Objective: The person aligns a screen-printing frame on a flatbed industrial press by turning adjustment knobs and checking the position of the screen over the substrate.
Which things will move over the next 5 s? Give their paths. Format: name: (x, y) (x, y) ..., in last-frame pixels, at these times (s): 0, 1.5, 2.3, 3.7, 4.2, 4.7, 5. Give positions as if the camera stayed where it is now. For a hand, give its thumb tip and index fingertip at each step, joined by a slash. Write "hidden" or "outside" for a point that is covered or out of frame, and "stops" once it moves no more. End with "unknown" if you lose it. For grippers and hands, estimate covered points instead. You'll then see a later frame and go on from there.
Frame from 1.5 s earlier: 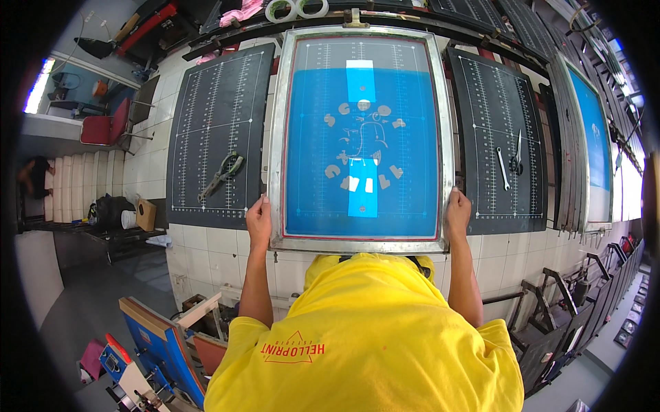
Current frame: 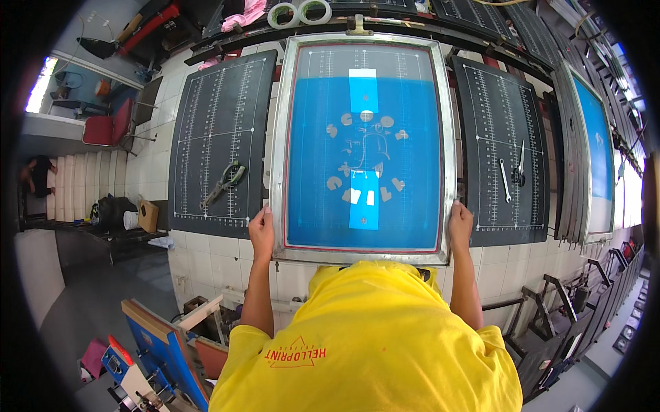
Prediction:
shiny silver combination wrench: (505, 180) (469, 46) (450, 40) (484, 70) (488, 81) (481, 68) (472, 50)
green-handled pliers: (226, 182) (226, 182) (226, 182) (233, 179) (278, 38) (421, 10) (433, 13)
left hand: (268, 209)/(270, 205) (265, 220)/(267, 216) (264, 224)/(267, 221) (236, 187)/(221, 174) (282, 41)/(282, 38) (429, 13)/(431, 10) (441, 17)/(443, 13)
right hand: (457, 202)/(451, 212) (471, 44)/(469, 44) (450, 35)/(447, 38) (479, 67)/(476, 72) (485, 78)/(480, 83) (479, 64)/(473, 69) (467, 48)/(463, 52)

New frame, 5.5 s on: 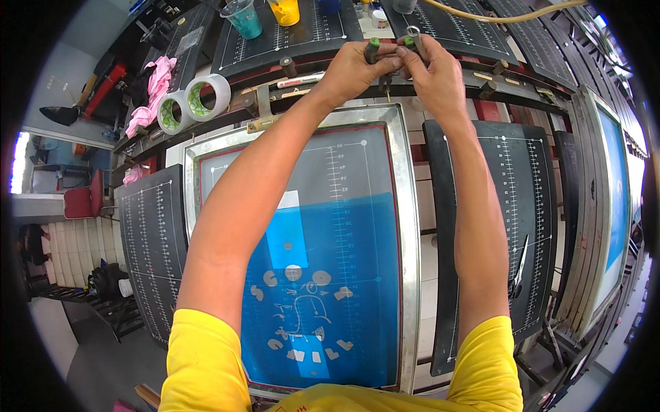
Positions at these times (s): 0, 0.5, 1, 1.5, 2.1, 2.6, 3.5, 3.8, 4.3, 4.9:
shiny silver combination wrench: (417, 43) (422, 57) (429, 65) (429, 89) (422, 90) (423, 91) (424, 92) (434, 95) (416, 95) (415, 124)
green-handled pliers: (386, 58) (389, 66) (401, 65) (402, 67) (409, 69) (404, 64) (391, 63) (385, 65) (374, 53) (141, 243)
left hand: (401, 61)/(404, 52) (404, 73)/(406, 62) (400, 36)/(420, 52) (408, 42)/(424, 63) (419, 49)/(426, 69) (409, 39)/(426, 57) (384, 36)/(412, 54) (375, 40)/(407, 53) (358, 26)/(401, 29) (114, 237)/(128, 220)
right hand: (401, 48)/(407, 50) (409, 59)/(412, 57) (415, 59)/(415, 59) (435, 80)/(429, 84) (429, 78)/(417, 87) (430, 79)/(418, 88) (433, 84)/(434, 85) (455, 88)/(451, 89) (403, 100)/(405, 108) (394, 99)/(397, 107)

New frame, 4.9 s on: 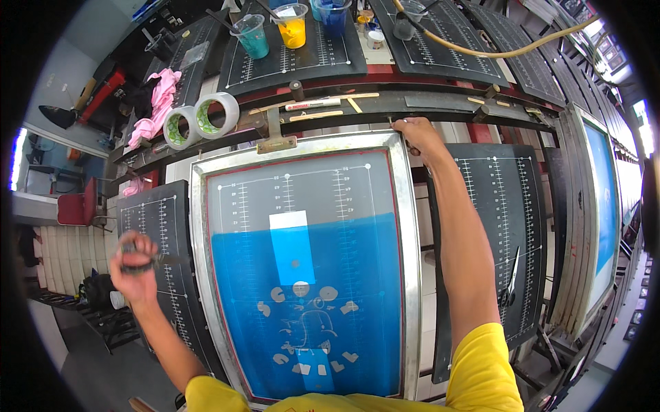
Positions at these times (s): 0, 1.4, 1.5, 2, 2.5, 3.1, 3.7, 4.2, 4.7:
aluminium screen-printing frame with blue mesh: (306, 269) (306, 269) (306, 269) (306, 269) (306, 269) (306, 269) (306, 269) (306, 269) (318, 278)
shiny silver combination wrench: (411, 147) hidden hidden hidden hidden (428, 129) (451, 294) (470, 309) (474, 330)
green-handled pliers: (144, 260) (175, 296) (175, 296) (175, 295) (176, 293) (174, 295) (174, 289) (173, 294) (173, 294)
left hand: (117, 252)/(132, 235) (175, 291)/(168, 291) (176, 292)/(169, 291) (175, 291)/(168, 290) (176, 290)/(168, 289) (175, 291)/(167, 290) (176, 285)/(169, 284) (172, 319)/(170, 311) (225, 353)/(222, 340)
right hand: (392, 123)/(395, 131) (393, 121)/(408, 125) (394, 121)/(408, 125) (397, 118)/(405, 121) (394, 115)/(404, 120) (422, 125)/(427, 136) (452, 283)/(451, 281) (473, 298)/(480, 291) (429, 336)/(430, 322)

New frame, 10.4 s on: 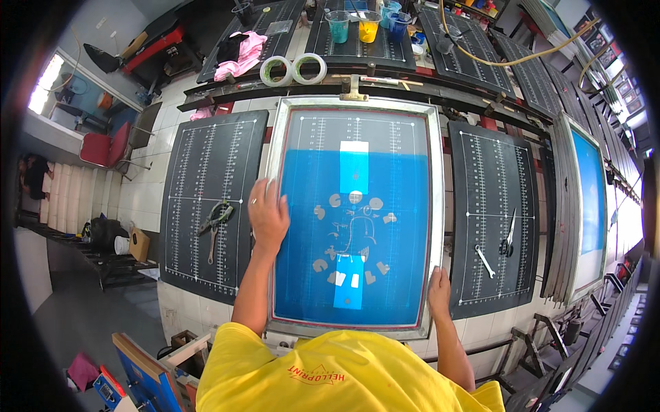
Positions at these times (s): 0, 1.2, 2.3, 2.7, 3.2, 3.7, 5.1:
aluminium screen-printing frame with blue mesh: (355, 214) (352, 207) (351, 201) stops
left hand: (282, 197)/(274, 180) (409, 99)/(407, 102) (410, 100)/(408, 101) (413, 105)/(413, 105) (420, 100)/(416, 99) (426, 103)/(421, 101) (427, 99)/(423, 94)
right hand: (438, 268)/(433, 271) (438, 279)/(440, 279) (432, 105)/(429, 108) stops

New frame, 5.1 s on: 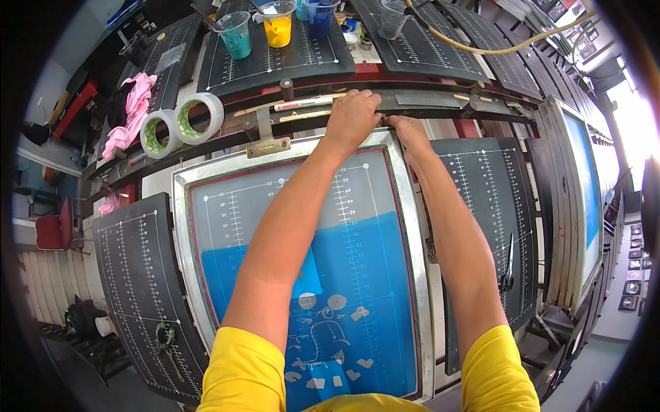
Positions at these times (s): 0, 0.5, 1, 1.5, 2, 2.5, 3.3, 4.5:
shiny silver combination wrench: (490, 313) (490, 313) (490, 313) (490, 313) (490, 313) (490, 313) (498, 268) (416, 116)
right hand: (388, 119)/(382, 122) (386, 118)/(381, 118) (393, 121)/(389, 127) (391, 125)/(391, 129) (387, 128)/(389, 129) (443, 191)/(444, 184) (497, 265)/(502, 263) (427, 109)/(419, 110)

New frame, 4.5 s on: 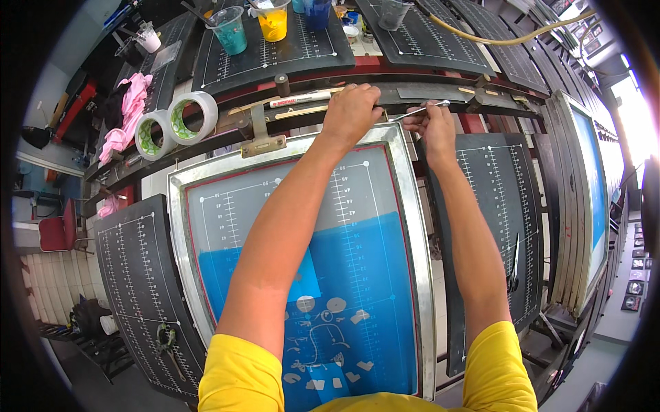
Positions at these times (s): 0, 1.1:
right hand: (430, 103)/(422, 104) (400, 113)/(403, 114)

